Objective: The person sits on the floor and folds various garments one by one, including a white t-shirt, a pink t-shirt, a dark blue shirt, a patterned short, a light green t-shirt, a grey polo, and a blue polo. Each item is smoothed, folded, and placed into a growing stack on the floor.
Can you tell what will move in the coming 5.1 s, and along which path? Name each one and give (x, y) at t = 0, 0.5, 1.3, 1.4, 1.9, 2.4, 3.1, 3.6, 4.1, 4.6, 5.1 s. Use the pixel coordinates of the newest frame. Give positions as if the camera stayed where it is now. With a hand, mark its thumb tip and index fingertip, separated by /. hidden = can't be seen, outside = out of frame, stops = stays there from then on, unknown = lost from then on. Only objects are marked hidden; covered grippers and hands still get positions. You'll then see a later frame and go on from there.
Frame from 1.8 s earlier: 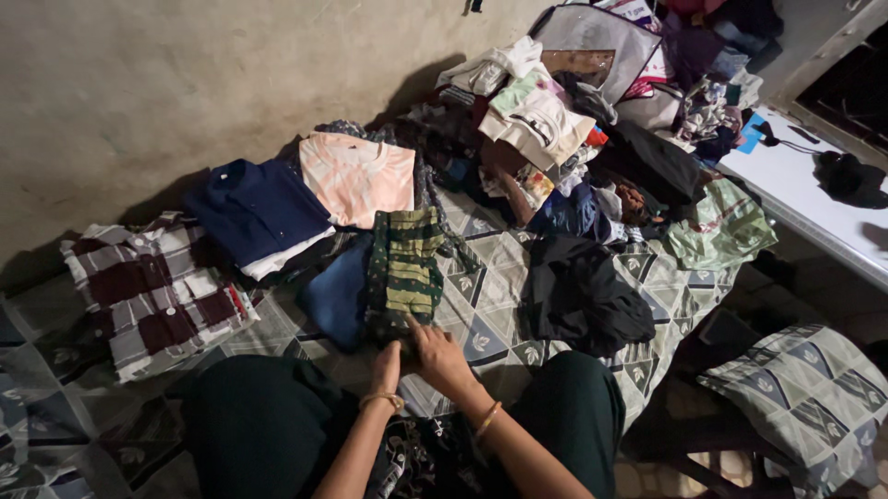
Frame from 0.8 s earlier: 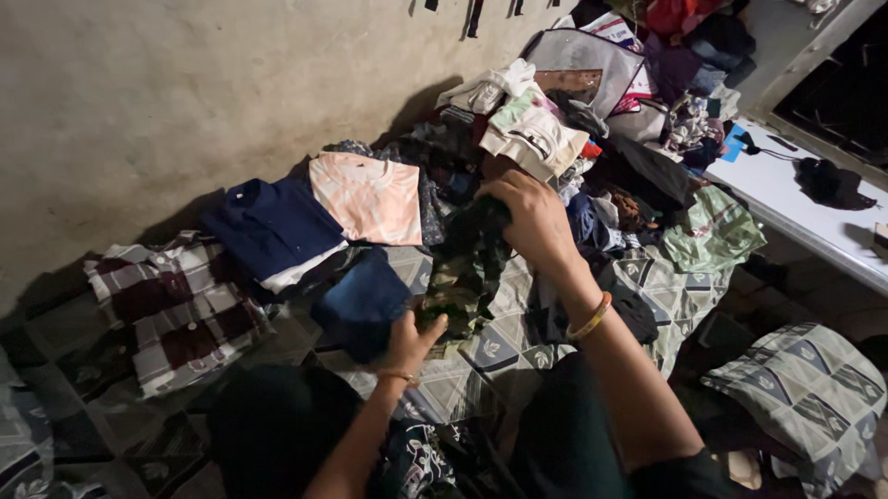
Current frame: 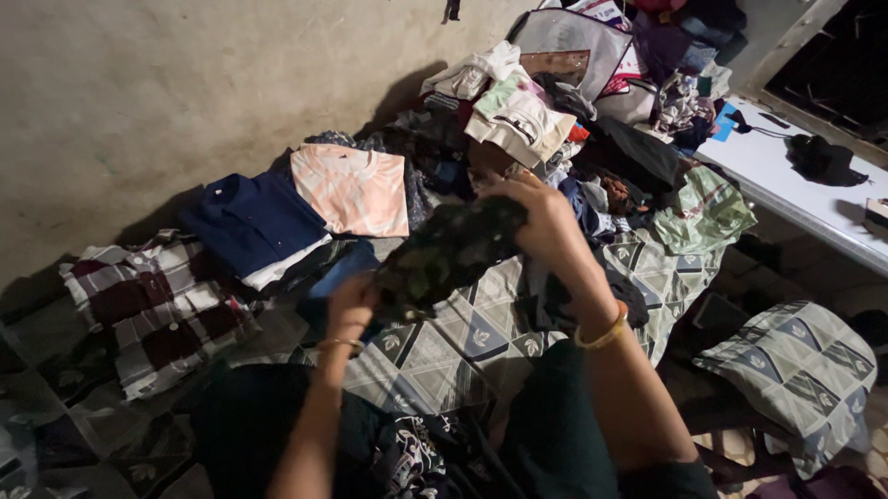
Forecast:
dark green and gold patterned garment: (444, 254) (426, 300) (428, 311) (429, 310) (434, 308) (437, 307) (434, 312) (443, 305) (450, 307) (421, 299) (424, 305)
left hand: (370, 286)/(369, 273) (381, 297)/(372, 290) (371, 319)/(360, 300) (369, 317)/(357, 302) (369, 311)/(352, 300) (378, 303)/(368, 299) (372, 303)/(355, 297) (384, 311)/(364, 296) (389, 307)/(372, 282) (395, 279)/(395, 294) (401, 303)/(384, 303)
right hand: (509, 226)/(483, 194) (524, 272)/(535, 262) (481, 291)/(508, 274) (501, 284)/(522, 274) (513, 287)/(526, 292) (515, 281)/(523, 272) (511, 295)/(530, 293) (527, 279)/(537, 279) (540, 276)/(550, 279) (405, 297)/(414, 288) (415, 337)/(422, 311)

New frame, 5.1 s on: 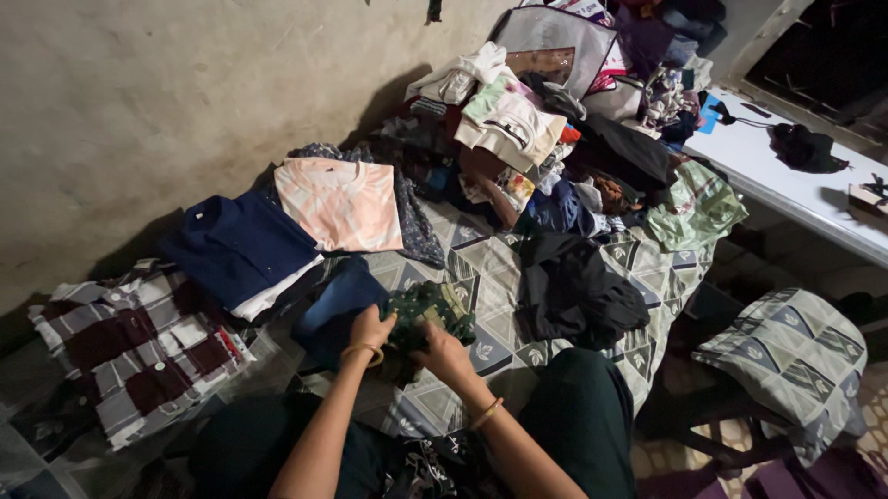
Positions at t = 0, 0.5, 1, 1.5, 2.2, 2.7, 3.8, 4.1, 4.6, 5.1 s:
left hand: (398, 314)/(380, 315) (402, 322)/(389, 308) (403, 321)/(383, 318) (403, 306)/(387, 316) (394, 296)/(387, 300) (387, 295)/(383, 295) (387, 301)/(377, 303) (387, 304)/(375, 302) (383, 309)/(362, 296) (399, 321)/(358, 315)
right hand: (415, 351)/(421, 323) (439, 280)/(430, 269) (516, 283)/(513, 275) (447, 340)/(452, 329) (452, 331)/(451, 345) (451, 357)/(456, 367) (437, 363)/(423, 364) (435, 386)/(443, 374) (458, 315)/(466, 305) (452, 307)/(456, 307)

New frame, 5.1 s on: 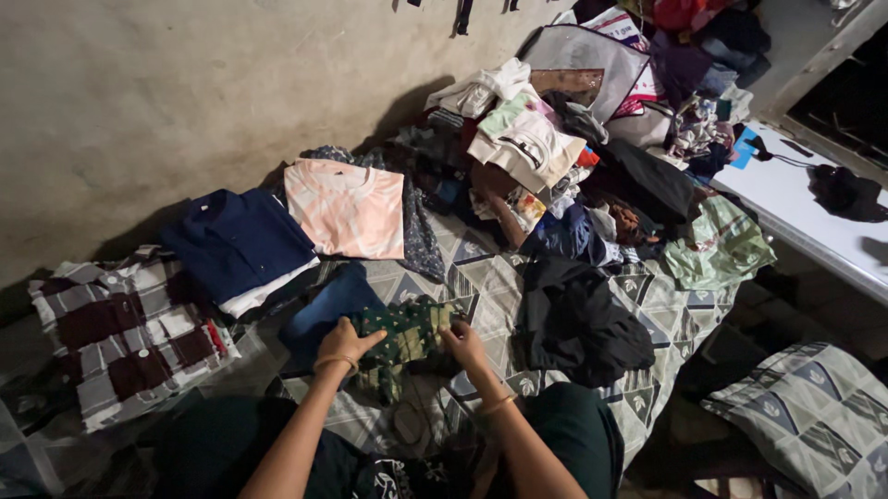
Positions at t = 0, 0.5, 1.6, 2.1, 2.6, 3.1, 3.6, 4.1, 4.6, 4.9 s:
dark green and gold patterned garment: (407, 335) (421, 336) (365, 290) (416, 222) (418, 287) (426, 205) (504, 240) (441, 278) (436, 261) (430, 277)
left hand: (385, 335)/(346, 324) (404, 335)/(392, 322) (335, 289)/(331, 280) (365, 233)/(372, 223) (410, 320)/(396, 313) (376, 219)/(383, 216) (413, 242)/(425, 238) (405, 298)/(411, 301) (400, 270)/(409, 265) (405, 299)/(412, 296)
right hand: (441, 327)/(446, 326) (460, 319)/(458, 322) (430, 333)/(417, 332) (477, 294)/(487, 278) (478, 292)/(489, 279) (482, 291)/(489, 280) (483, 294)/(494, 283) (485, 292)/(491, 287) (445, 316)/(445, 315) (460, 301)/(471, 283)

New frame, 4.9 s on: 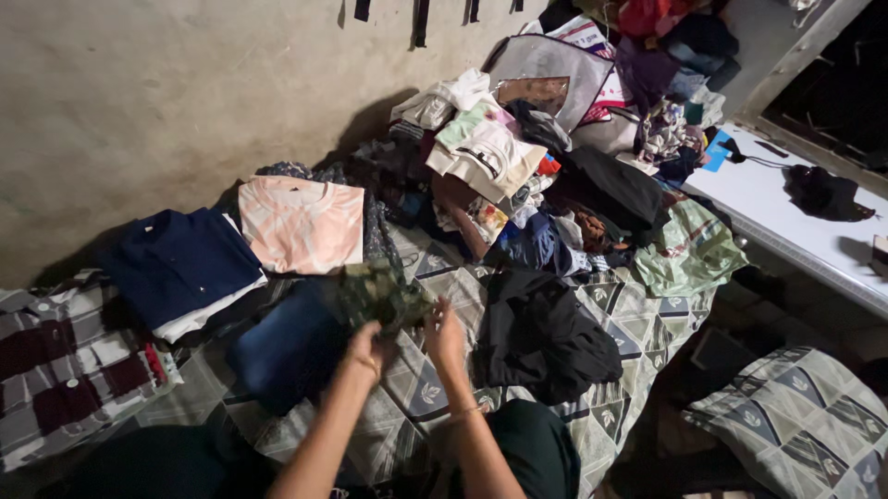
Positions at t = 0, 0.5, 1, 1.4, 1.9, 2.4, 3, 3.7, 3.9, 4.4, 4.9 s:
dark green and gold patterned garment: (377, 297) (403, 282) (420, 270) stops
white, mint and beige color-block t-shirt: (484, 150) (484, 150) (475, 149) (487, 149) (486, 146) (514, 185) (374, 291) (289, 350) (291, 330) (173, 370) (365, 367)
left hand: (375, 317)/(383, 314) (414, 343)/(400, 297) (486, 204)/(469, 179) (487, 203)/(477, 179) (505, 199)/(484, 172) (468, 169)/(476, 156) (361, 283)/(351, 234) (325, 275)/(324, 251) (307, 275)/(309, 248) (58, 242)/(51, 236) (246, 221)/(230, 219)
right hand: (428, 317)/(440, 298) (433, 296)/(443, 283) (465, 257)/(474, 251) (466, 259)/(469, 255) (460, 269)/(463, 261) (469, 262)/(514, 237) (397, 324)/(409, 292) (336, 286)/(357, 259) (372, 291)/(385, 279) (497, 298)/(487, 272) (505, 259)/(506, 251)

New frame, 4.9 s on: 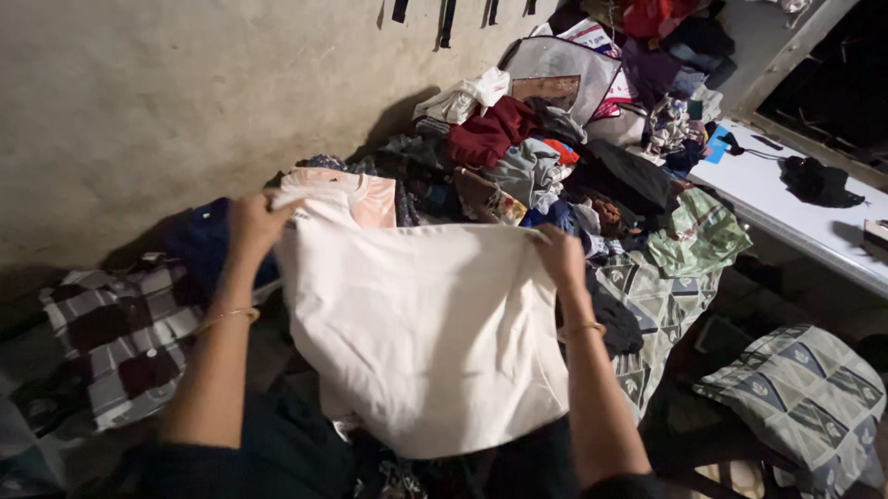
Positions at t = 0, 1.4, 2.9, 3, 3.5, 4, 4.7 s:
white, mint and beige color-block t-shirt: (423, 326) (427, 348) (437, 333) (438, 334) (437, 311) (435, 310) (434, 320)
left hand: (303, 202)/(286, 202) (325, 296)/(324, 281) (380, 395)/(379, 393) (369, 395)/(368, 395) (339, 308)/(334, 302) (343, 326)/(324, 326) (333, 354)/(316, 352)
right hand: (532, 237)/(532, 230) (546, 272)/(556, 274) (541, 327)/(554, 321) (543, 327)/(556, 322) (561, 294)/(571, 296) (549, 312)/(565, 309) (553, 306)/(556, 305)

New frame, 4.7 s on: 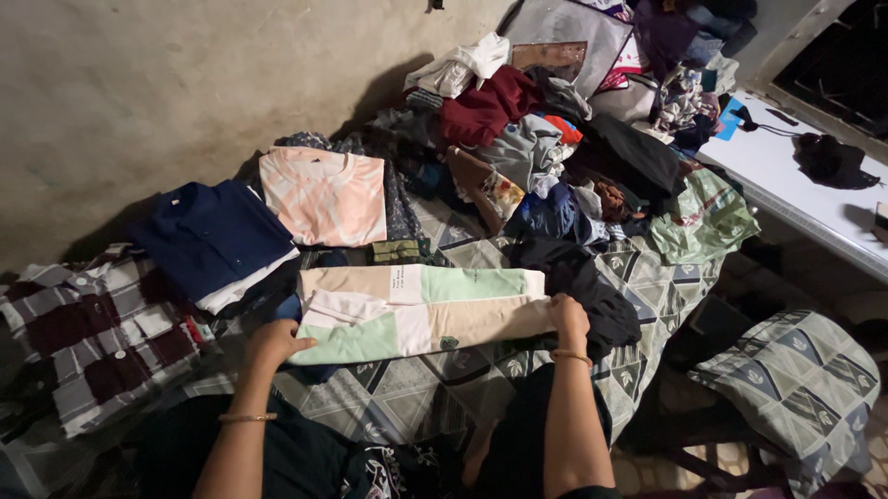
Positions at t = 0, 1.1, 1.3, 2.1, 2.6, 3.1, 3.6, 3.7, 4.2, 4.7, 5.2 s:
left hand: (315, 343)/(298, 339) (329, 304)/(312, 292) (378, 322)/(357, 291) (453, 384)/(461, 362) (468, 347)/(471, 346) (468, 349)/(472, 346) (476, 356)/(476, 343) (474, 356)/(476, 342) (481, 365)/(481, 336) (485, 367)/(485, 336) (486, 361)/(479, 355)
right hand: (549, 300)/(552, 298) (540, 292)/(554, 287) (534, 288)/(552, 286) (530, 283)/(546, 287) (531, 287)/(543, 290) (535, 293)/(546, 293) (540, 298)/(547, 300) (541, 302)/(549, 304) (531, 290)/(539, 292) (541, 277)/(541, 278) (524, 280)/(544, 292)

